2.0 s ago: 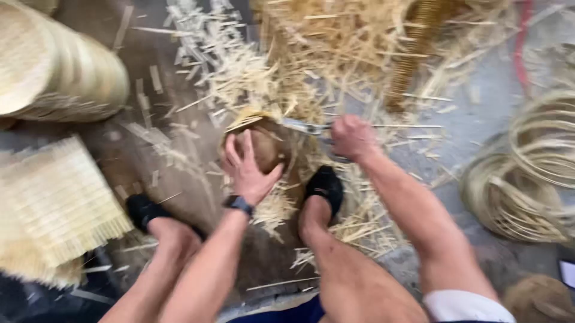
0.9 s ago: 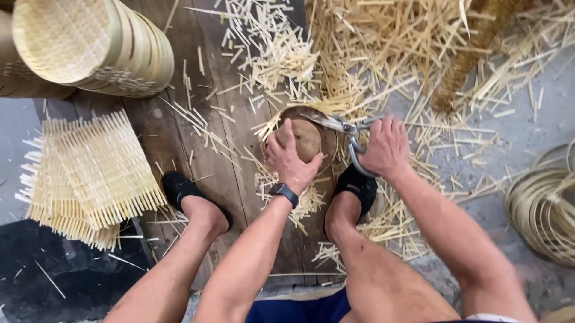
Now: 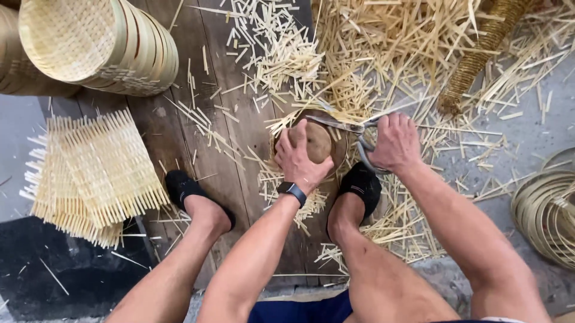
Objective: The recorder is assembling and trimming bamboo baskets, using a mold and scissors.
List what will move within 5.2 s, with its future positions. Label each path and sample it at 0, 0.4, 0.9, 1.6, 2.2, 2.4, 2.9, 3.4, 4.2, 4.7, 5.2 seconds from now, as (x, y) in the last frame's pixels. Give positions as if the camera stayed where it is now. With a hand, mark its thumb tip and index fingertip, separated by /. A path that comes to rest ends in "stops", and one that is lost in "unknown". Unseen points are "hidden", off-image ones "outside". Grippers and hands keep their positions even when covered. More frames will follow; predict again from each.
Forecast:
large metal scissors: (359, 129) (366, 124) (357, 123) (325, 127) (335, 128) (348, 125) (342, 126) stops
round wooden mold: (313, 144) (314, 147) (310, 141) (306, 147) (300, 143) (299, 142) (303, 155) (297, 154) (304, 144) (316, 151) (340, 152)
round woven bamboo basket: (311, 144) (312, 146) (308, 141) (298, 146) (294, 143) (292, 141) (298, 152) (293, 152) (298, 147) (294, 146) (299, 144)
left hand: (329, 158)/(300, 117) (321, 162)/(313, 116) (323, 161)/(307, 117) (315, 168)/(305, 124) (304, 173)/(309, 128) (303, 168)/(306, 120) (308, 118)/(303, 115) (264, 127)/(263, 134) (292, 169)/(295, 167) (284, 164)/(281, 139) (289, 135)/(298, 136)
right hand: (363, 139)/(388, 124) (364, 133)/(390, 119) (371, 136)/(385, 120) (358, 136)/(376, 120) (368, 132)/(380, 124) (373, 129)/(383, 129) (325, 140)/(327, 138) (330, 153)/(333, 151) (326, 162)/(326, 160) (304, 167)/(325, 136) (354, 158)/(347, 140)

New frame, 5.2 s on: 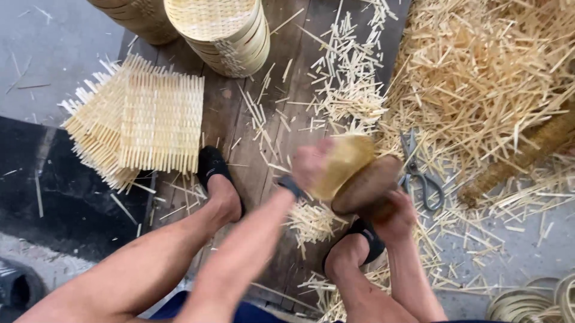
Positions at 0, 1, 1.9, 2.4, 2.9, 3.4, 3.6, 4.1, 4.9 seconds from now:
round wooden mold: (368, 187) (377, 201) (343, 155) (340, 155) hidden hidden hidden hidden hidden
round woven bamboo basket: (341, 165) outside (211, 6) stops
woven bamboo mat: (162, 122) (162, 122) (162, 122) (180, 126) (351, 160) (348, 158) (345, 152) (351, 153) (351, 153)
thin bamboo hoop: hidden hidden hidden hidden hidden hidden hidden outside (390, 236)
left hand: (335, 154)/(338, 159) (230, 37)/(245, 27) (295, 146)/(291, 130) (219, 127)/(219, 121) (324, 175)/(329, 161) (311, 154)/(308, 148) (307, 147)/(299, 140) (307, 142)/(295, 125) (361, 147)/(367, 151)
right hand: (387, 195)/(379, 179) (401, 213)/(384, 194) (370, 176)/(361, 171) (388, 181)/(381, 178) (370, 180)/(377, 174) (373, 175)/(385, 174) (462, 202)/(474, 200) outside (412, 246)/(408, 238)

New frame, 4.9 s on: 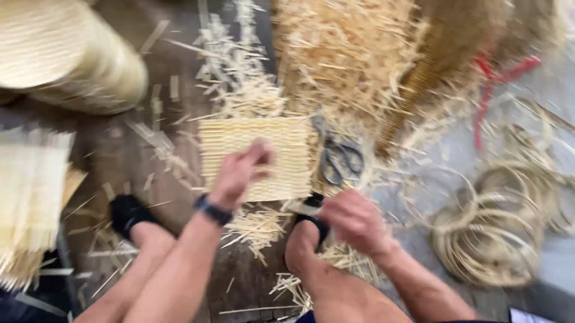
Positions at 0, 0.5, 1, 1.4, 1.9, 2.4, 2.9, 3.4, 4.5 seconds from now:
thin bamboo hoop: (310, 215) (269, 211) (281, 199) (262, 165) (258, 153) (261, 149) (261, 154) (261, 152) (262, 160)
left hand: (259, 143)/(268, 144) (246, 155)/(254, 175) (235, 142)/(252, 168) (219, 137)/(223, 154) (198, 132)/(206, 132) (226, 149)/(221, 147) (227, 154)/(221, 151) (226, 151)/(223, 150) (256, 122)/(256, 117)
right hand: (330, 216)/(324, 211) (262, 175)/(261, 166) (260, 158)/(267, 152) (310, 131)/(307, 154) (299, 133)/(301, 126) (300, 139)/(298, 135) (296, 149)/(300, 146) (297, 151)/(300, 149) (265, 189)/(264, 190)

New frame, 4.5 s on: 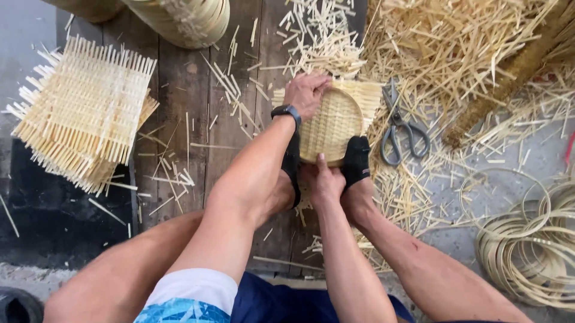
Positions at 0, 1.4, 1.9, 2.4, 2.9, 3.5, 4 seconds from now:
large metal scissors: (396, 119) (396, 119) (396, 119) (395, 126) (409, 146) (376, 141) (374, 125)
round wooden mold: hidden hidden hidden (329, 100) (337, 126) stops
woven bamboo mat: (328, 123) (318, 116) (351, 89) (337, 94) (342, 119) stops
thin bamboo hoop: (326, 125) (318, 119) (347, 88) hidden hidden hidden hidden
left hand: (330, 83)/(330, 77) (321, 77)/(319, 78) (352, 89)/(349, 56) (348, 124)/(324, 86) (340, 149)/(352, 100) (354, 145)/(352, 102) (346, 154)/(359, 115)
right hand: (322, 156)/(319, 156) (334, 81)/(335, 88) (504, 135)/(509, 144) (396, 152)/(418, 134) (395, 150)/(392, 162) (379, 153)/(402, 144) (380, 141)/(405, 133)

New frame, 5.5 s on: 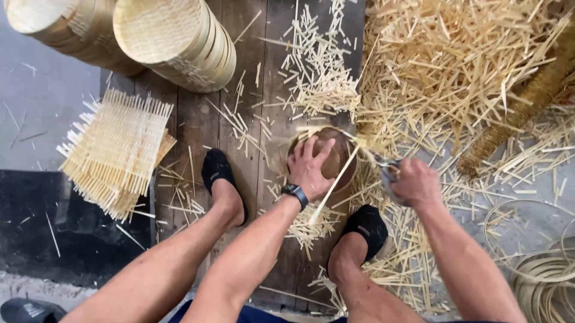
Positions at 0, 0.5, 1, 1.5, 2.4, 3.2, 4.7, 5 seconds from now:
large metal scissors: (385, 165) (379, 159) (367, 156) (368, 154) (377, 161) (413, 158) stops
round wooden mold: (325, 159) (321, 156) (323, 160) (324, 162) (323, 165) (327, 177) (328, 180) (344, 171)
woven bamboo mat: (323, 157) (320, 154) (322, 159) (322, 162) (320, 165) (326, 176) (321, 173) (334, 163)
left hand: (334, 185)/(330, 141) (339, 180)/(317, 135) (336, 176)/(329, 138) (321, 185)/(341, 151) (329, 186)/(342, 151) (348, 147)/(342, 145) (303, 185)/(298, 178) (321, 173)/(321, 156)
right hand: (381, 174)/(402, 170) (387, 178)/(403, 168) (372, 169)/(396, 162) (372, 168)/(397, 158) (384, 173)/(398, 165) (353, 168)/(357, 173) (355, 193)/(362, 198) (332, 184)/(366, 162)

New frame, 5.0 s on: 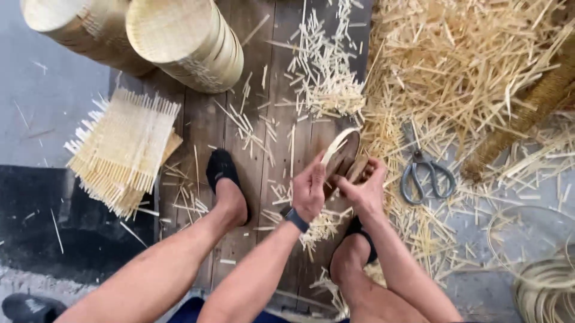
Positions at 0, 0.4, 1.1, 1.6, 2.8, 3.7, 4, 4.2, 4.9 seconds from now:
round wooden mold: (348, 163) (417, 167) (429, 190) (429, 190) (429, 190) (429, 190) (424, 186) (426, 182) (315, 185)
woven bamboo mat: (338, 156) (312, 162) (343, 175) (333, 154) (146, 6) (152, 2) outside stops
stack of bamboo baskets: (187, 45) (187, 45) (187, 45) (187, 45) (187, 45) (174, 22) (170, 14) stops
left hand: (324, 164)/(325, 148) (281, 141)/(280, 160) (305, 149)/(303, 171) (353, 197)/(353, 175) (178, 64)/(182, 42) (230, 67)/(220, 74) (231, 67)/(226, 81) (280, 108)/(264, 102) (255, 136)/(247, 125)
right hand: (336, 177)/(371, 156) (424, 179)/(426, 161) (376, 186)/(368, 175) (362, 185)/(360, 177) (366, 203)/(361, 199) (378, 219)/(373, 214) (404, 193)/(453, 181) (412, 197)/(452, 168) (361, 183)/(356, 179)

